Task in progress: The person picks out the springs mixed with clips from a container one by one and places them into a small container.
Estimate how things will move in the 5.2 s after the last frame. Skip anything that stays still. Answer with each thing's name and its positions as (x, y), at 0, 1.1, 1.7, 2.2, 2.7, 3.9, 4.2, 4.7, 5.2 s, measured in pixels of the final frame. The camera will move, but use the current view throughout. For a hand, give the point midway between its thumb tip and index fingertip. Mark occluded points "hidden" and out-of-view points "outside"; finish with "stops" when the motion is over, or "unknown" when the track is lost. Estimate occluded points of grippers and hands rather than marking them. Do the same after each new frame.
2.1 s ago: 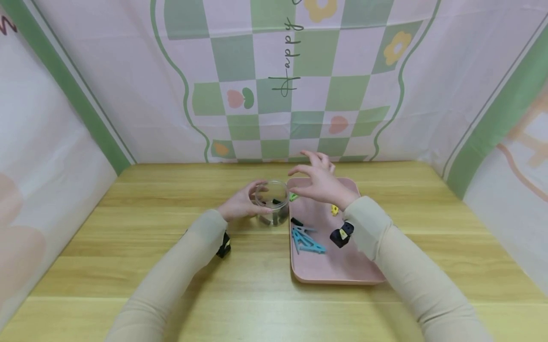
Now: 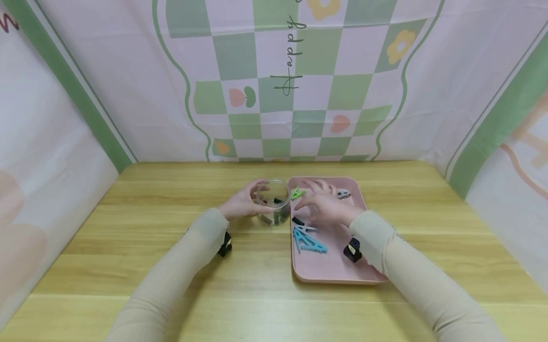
black spring: (298, 221) (298, 221) (298, 221) (298, 220) (298, 217) (302, 205) (302, 203) (302, 199) (299, 194)
right hand: (313, 218) (311, 220) (311, 220) (311, 221) (311, 219) (316, 205) (315, 204) (315, 200) (311, 193)

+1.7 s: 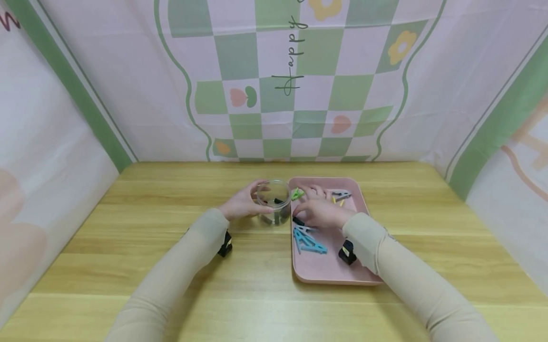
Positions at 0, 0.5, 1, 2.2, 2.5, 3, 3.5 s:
black spring: (299, 221) (298, 221) (299, 217) (302, 205) (302, 203) (303, 199) (300, 194)
right hand: (312, 220) (311, 221) (311, 219) (316, 206) (316, 204) (316, 200) (312, 194)

